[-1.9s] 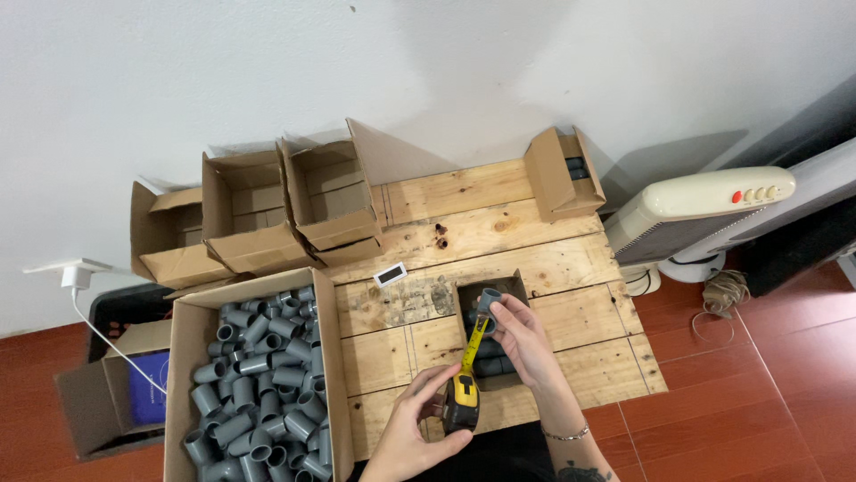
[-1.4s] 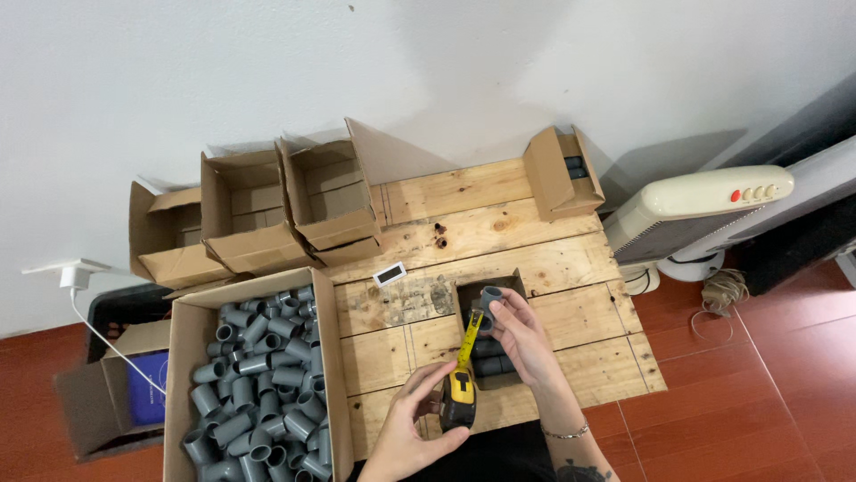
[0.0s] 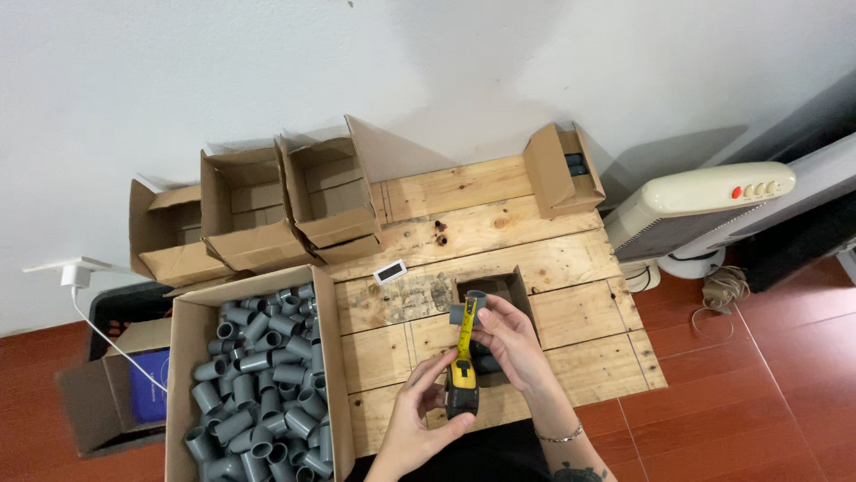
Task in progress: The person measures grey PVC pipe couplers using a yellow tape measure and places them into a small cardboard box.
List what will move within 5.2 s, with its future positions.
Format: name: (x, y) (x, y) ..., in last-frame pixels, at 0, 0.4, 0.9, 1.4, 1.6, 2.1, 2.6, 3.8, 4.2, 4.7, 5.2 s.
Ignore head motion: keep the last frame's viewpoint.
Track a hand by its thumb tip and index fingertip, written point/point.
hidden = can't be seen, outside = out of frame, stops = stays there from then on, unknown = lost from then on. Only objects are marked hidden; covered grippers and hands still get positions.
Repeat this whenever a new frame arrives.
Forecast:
right hand: (480, 315)/(474, 302) (482, 316)/(477, 303) (482, 314)/(478, 302) (483, 314)/(479, 302) (481, 315)/(473, 301) (476, 321)/(479, 301) (472, 323)/(475, 301) (472, 323)/(476, 302) (473, 323)/(476, 301) (496, 308)/(469, 298) (500, 304)/(468, 295)

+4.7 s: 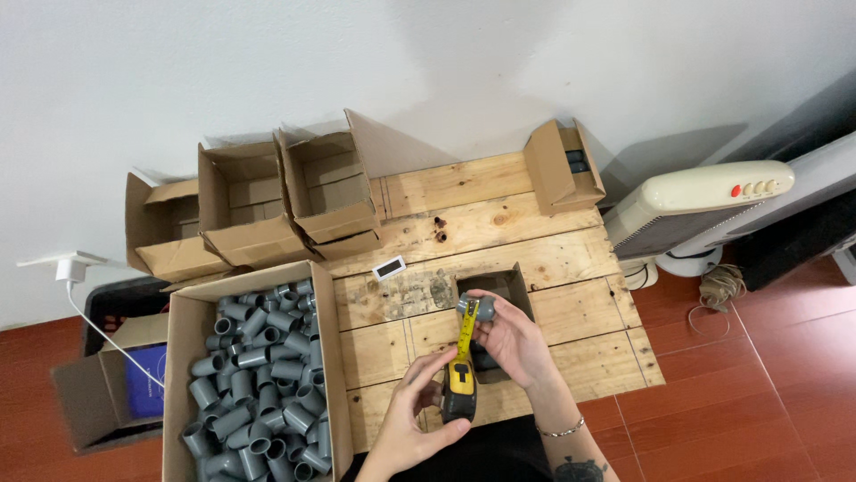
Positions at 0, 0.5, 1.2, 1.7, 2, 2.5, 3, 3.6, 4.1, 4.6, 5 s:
grey PVC elbow coupler: (476, 308) (480, 307) (481, 307) (481, 307) (481, 307) (468, 299) (468, 299) (468, 298) (468, 299) (468, 299) (493, 291)
right hand: (495, 304)/(468, 294) (500, 301)/(468, 291) (499, 301)/(467, 292) (499, 302)/(467, 292) (500, 302)/(468, 293) (485, 312)/(474, 293) (484, 314)/(473, 293) (484, 314)/(473, 292) (484, 314)/(473, 293) (484, 314)/(472, 293) (520, 296)/(500, 286)

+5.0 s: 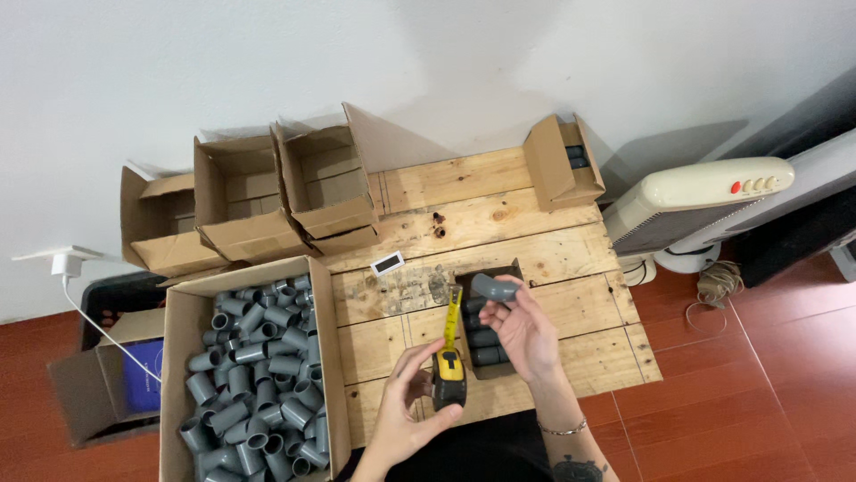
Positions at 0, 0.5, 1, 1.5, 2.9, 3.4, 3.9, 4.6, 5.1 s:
yellow and black tape measure: (449, 375) (404, 356) (366, 365) (366, 365) (366, 365) (406, 357) (446, 377) (473, 388) (475, 388)
grey PVC elbow coupler: (492, 288) (504, 286) (481, 288) (473, 287) (466, 292) (466, 292) hidden hidden hidden
grey PVC elbow coupler: hidden hidden hidden hidden (419, 348) (486, 294) (484, 297) stops
left hand: (462, 404)/(446, 343) (426, 374)/(402, 334) (479, 371)/(473, 331) (472, 368)/(468, 330) (412, 365)/(411, 351) (431, 374)/(406, 331) (461, 397)/(452, 348) (479, 408)/(469, 339) (485, 411)/(472, 339)
right hand: (519, 292)/(499, 283) (508, 302)/(508, 287) (483, 294)/(484, 280) (481, 295)/(478, 276) (422, 373)/(414, 327) (483, 308)/(484, 279) (484, 308)/(484, 282) stops

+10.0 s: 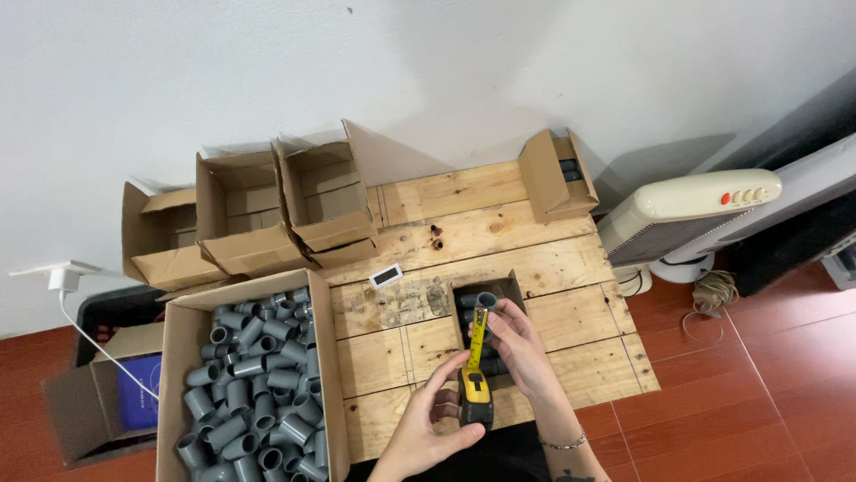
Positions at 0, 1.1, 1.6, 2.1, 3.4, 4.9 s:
grey PVC elbow coupler: (486, 307) (492, 305) (492, 305) (492, 305) (471, 315) (473, 316)
right hand: (489, 317)/(486, 311) (496, 309)/(488, 308) (497, 309)/(489, 309) (497, 309)/(489, 308) (487, 316)/(467, 306) (488, 316)/(469, 305)

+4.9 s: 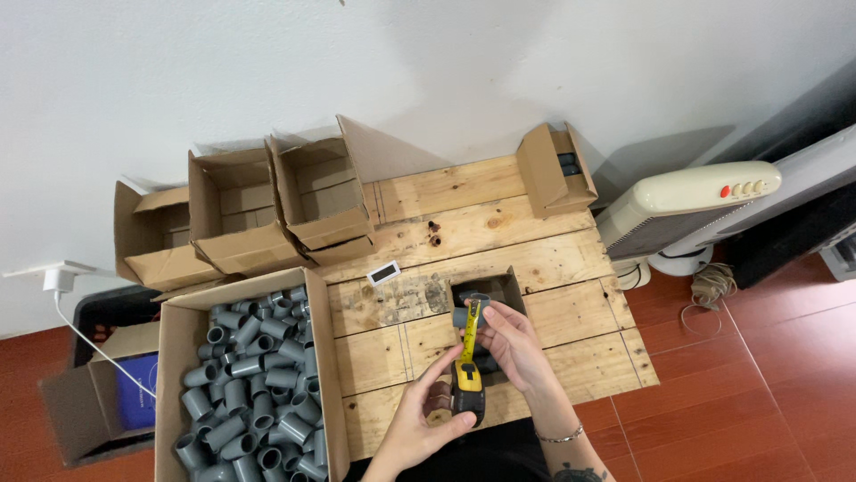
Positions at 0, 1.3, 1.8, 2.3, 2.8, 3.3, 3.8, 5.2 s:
right hand: (486, 312)/(467, 301) (474, 322)/(478, 306) (476, 323)/(479, 307) (475, 322)/(478, 306) (476, 322)/(479, 305) (495, 305)/(480, 295) (503, 301)/(477, 297) (502, 301)/(477, 299)

